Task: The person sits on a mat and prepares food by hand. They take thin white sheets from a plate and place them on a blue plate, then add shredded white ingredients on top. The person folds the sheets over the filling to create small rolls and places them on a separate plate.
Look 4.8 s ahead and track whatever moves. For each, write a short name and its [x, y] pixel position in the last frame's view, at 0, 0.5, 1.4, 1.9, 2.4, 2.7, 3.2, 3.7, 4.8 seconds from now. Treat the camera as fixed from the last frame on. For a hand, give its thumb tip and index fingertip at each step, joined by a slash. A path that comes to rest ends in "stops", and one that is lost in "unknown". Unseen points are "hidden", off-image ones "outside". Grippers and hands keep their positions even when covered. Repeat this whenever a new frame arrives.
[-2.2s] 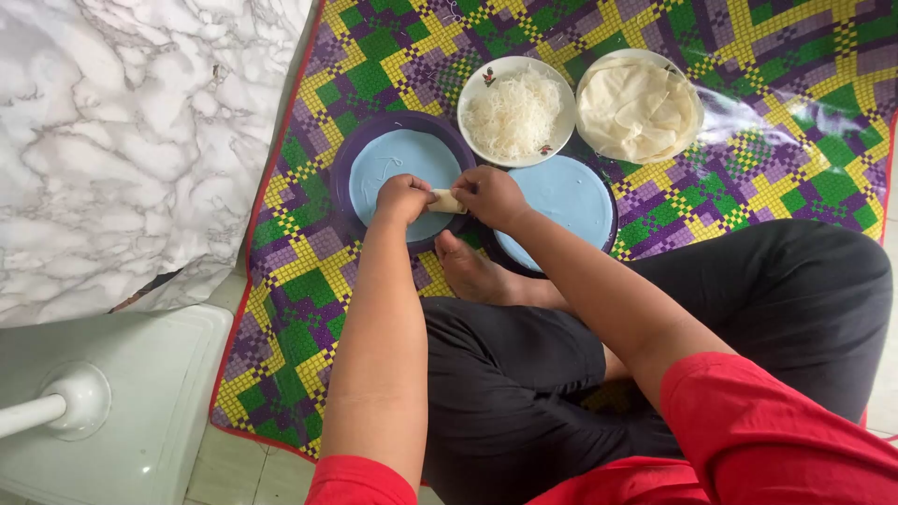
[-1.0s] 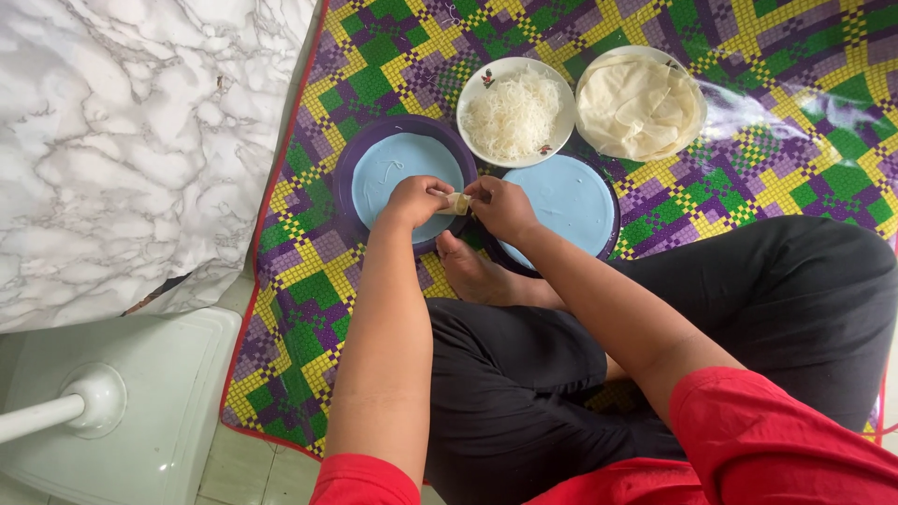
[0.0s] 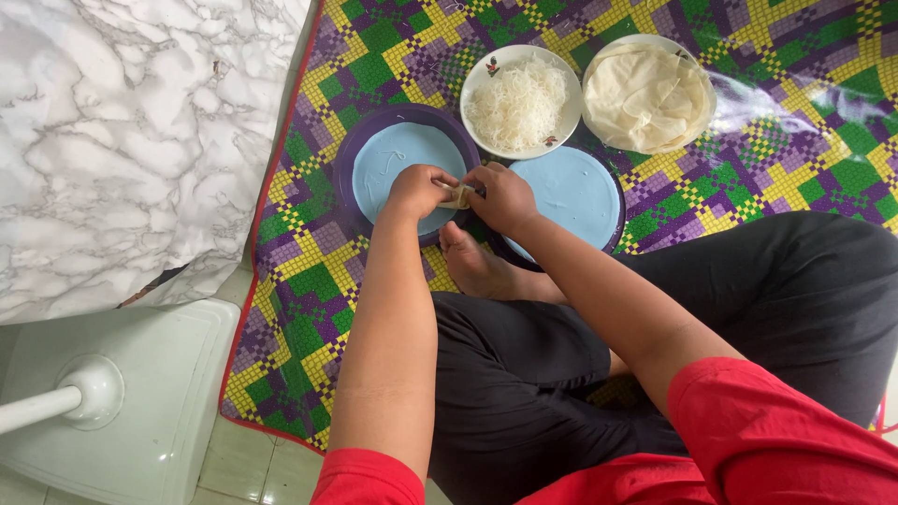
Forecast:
left hand: [458, 200]/[458, 189] [458, 201]/[457, 192] [456, 205]/[459, 196] [439, 200]/[445, 188] [430, 191]/[445, 183] [425, 181]/[437, 171] [440, 173]/[429, 139] [527, 245]/[502, 210] [621, 259]/[622, 210]
right hand: [471, 193]/[467, 183] [470, 191]/[468, 185] [457, 198]/[469, 186] [456, 205]/[469, 188] [470, 190]/[474, 184] [492, 198]/[497, 188] [600, 206]/[614, 159] [610, 235]/[635, 178] [709, 113]/[704, 94]

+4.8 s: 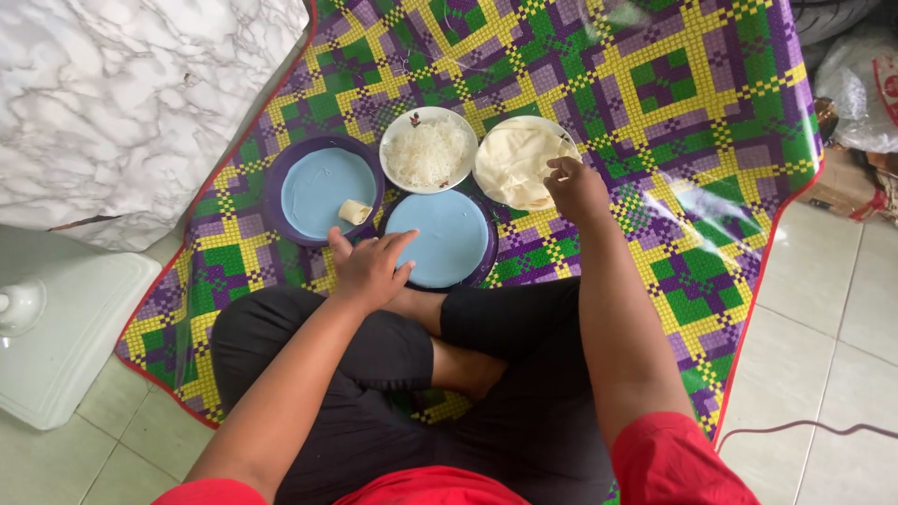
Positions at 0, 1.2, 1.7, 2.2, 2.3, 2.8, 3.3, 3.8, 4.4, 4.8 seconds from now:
thin white wrapper sheet: [522, 166] [525, 151] [520, 155] [511, 151] [499, 140] [425, 222] [417, 235] [425, 234] stops
left hand: [412, 265]/[419, 227] [506, 173]/[488, 153] [502, 172]/[489, 156] [496, 151]/[490, 140] [492, 143]/[483, 130] [414, 253]/[407, 245] [402, 263]/[396, 255] [398, 251]/[396, 216] [397, 259]/[395, 239] [395, 261]/[393, 246]
right hand: [548, 180]/[548, 165] [519, 182]/[505, 169] [519, 178]/[517, 172] [540, 143]/[535, 142] [540, 134]/[531, 128] [476, 247]/[466, 233] [450, 238]/[459, 225] [454, 228]/[462, 228] [463, 233]/[483, 229] [451, 244]/[441, 202]

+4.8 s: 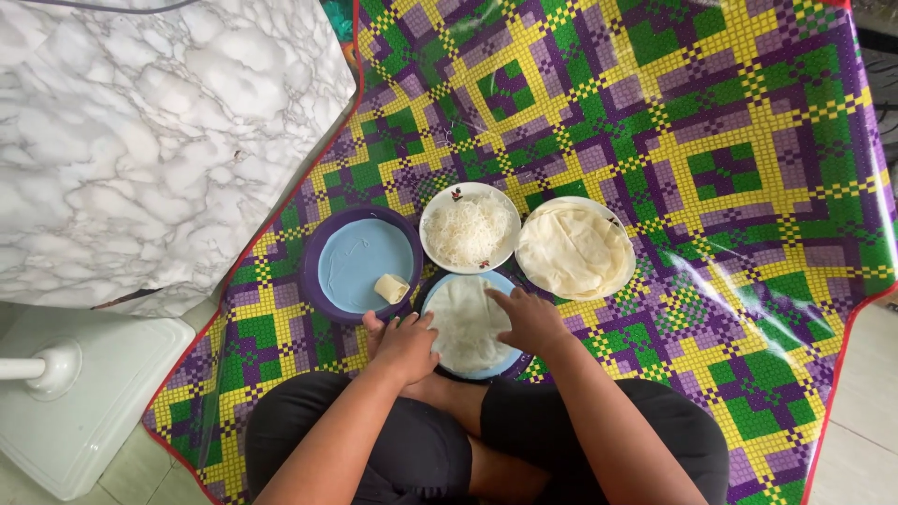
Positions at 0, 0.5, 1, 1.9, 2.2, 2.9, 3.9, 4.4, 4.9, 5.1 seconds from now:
left hand: [438, 353]/[435, 333] [443, 357]/[443, 329] [443, 355]/[446, 326] [439, 350]/[442, 305] [440, 333]/[430, 280] [464, 260]/[438, 217] [463, 212]/[441, 210] [462, 207]/[441, 208] [470, 211]/[443, 208] [471, 212]/[443, 211]
right hand: [499, 340]/[489, 294] [500, 341]/[495, 295] [504, 341]/[494, 303] [495, 331]/[496, 289] [490, 324]/[495, 274] [481, 239]/[500, 203] [485, 207]/[491, 201] [486, 215]/[497, 204] [483, 210]/[486, 202] [475, 215]/[482, 198]

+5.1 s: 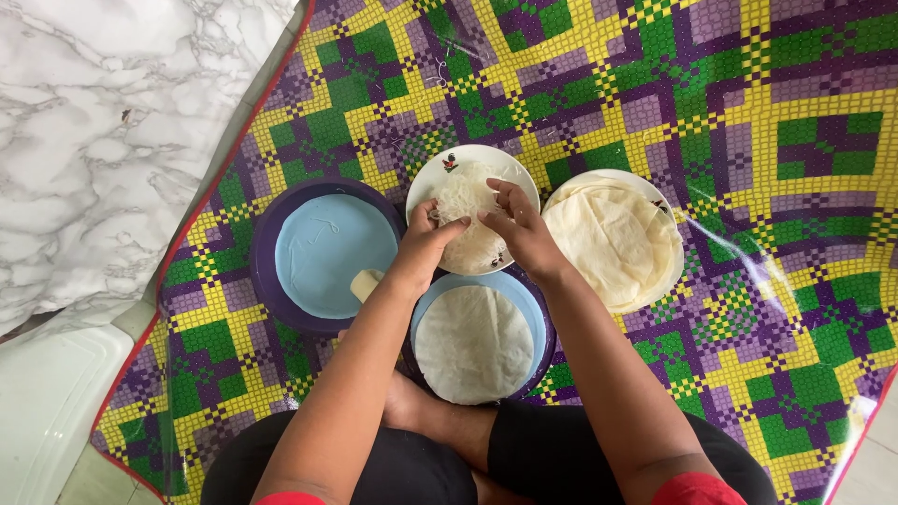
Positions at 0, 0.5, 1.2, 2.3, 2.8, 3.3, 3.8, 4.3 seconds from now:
bunch of shredded white noodles: [467, 208] [468, 211] [471, 204] [470, 173] [469, 198] [471, 195] [472, 193] [474, 200]
left hand: [477, 215]/[436, 198] [483, 227]/[460, 206] [471, 227]/[460, 205] [466, 201]/[456, 194] [439, 229]/[447, 211] [457, 215]/[452, 194] [475, 227]/[456, 208] [485, 241]/[455, 188]
right hand: [482, 214]/[491, 181] [478, 218]/[483, 191] [482, 225]/[492, 192] [482, 222]/[491, 172] [479, 224]/[480, 207] [474, 252]/[478, 185] [491, 238]/[488, 182] [491, 205]/[490, 168]

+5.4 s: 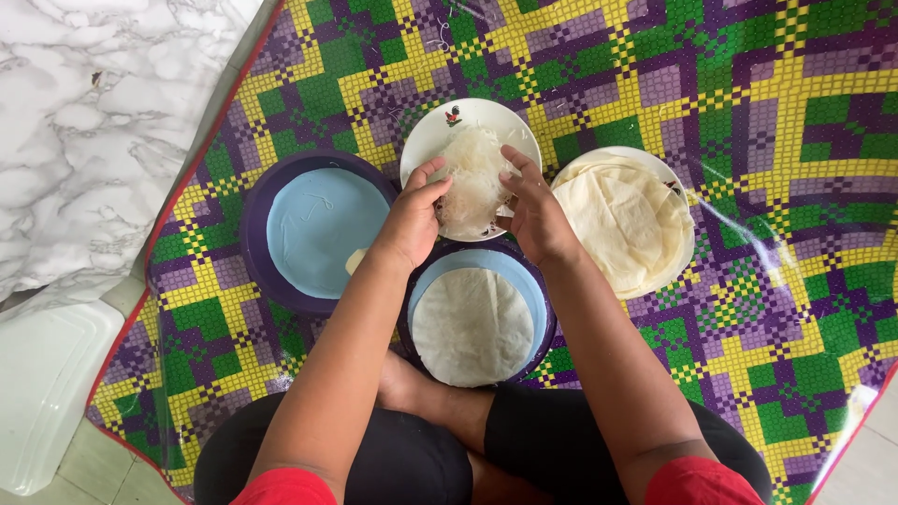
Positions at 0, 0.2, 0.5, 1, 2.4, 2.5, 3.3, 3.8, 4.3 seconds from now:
left hand: [454, 174]/[446, 148] [448, 172]/[441, 149] [451, 169]/[438, 144] [484, 195]/[437, 148] [451, 176]/[453, 148] [444, 175]/[451, 153] [458, 157]/[465, 144] [443, 162]/[439, 142] [442, 167]/[426, 143]
right hand: [504, 176]/[505, 150] [507, 175]/[502, 143] [516, 173]/[500, 137] [499, 173]/[500, 133] [523, 159]/[521, 139] [533, 154]/[525, 144] [519, 160]/[481, 154] [498, 176]/[507, 152] [498, 182]/[512, 151]

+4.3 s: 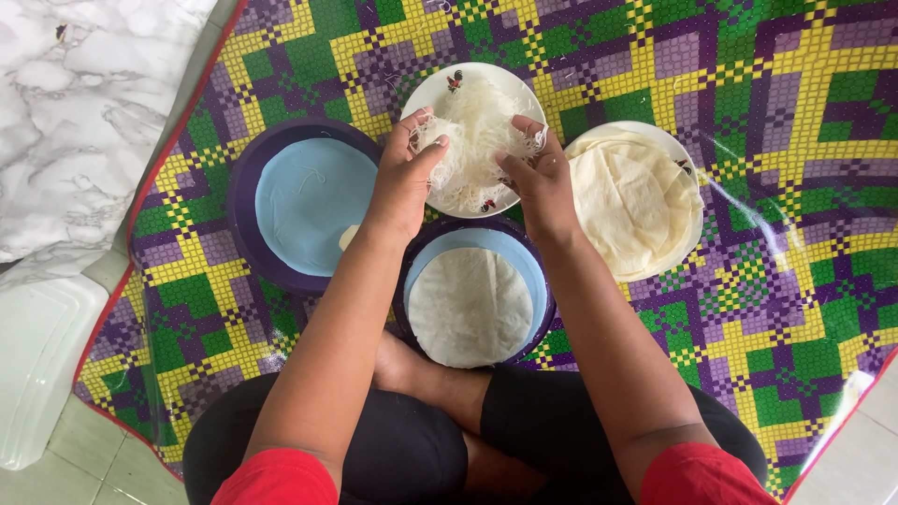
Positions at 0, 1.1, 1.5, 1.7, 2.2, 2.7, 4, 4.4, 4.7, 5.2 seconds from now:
left hand: [442, 138]/[425, 113] [460, 189]/[456, 157] [464, 180]/[466, 133] [459, 173]/[461, 133] [461, 151]/[460, 102] [464, 170]/[463, 95] [454, 194]/[444, 146] [457, 184]/[446, 156] [455, 172]/[445, 135] [469, 161]/[433, 122]
right hand: [500, 156]/[517, 123] [483, 177]/[490, 152] [469, 171]/[474, 146] [493, 160]/[499, 129] [465, 187]/[504, 126] [499, 165]/[485, 153] [471, 188]/[498, 122] [494, 178]/[498, 144] [487, 168]/[497, 134] [485, 168]/[496, 123]

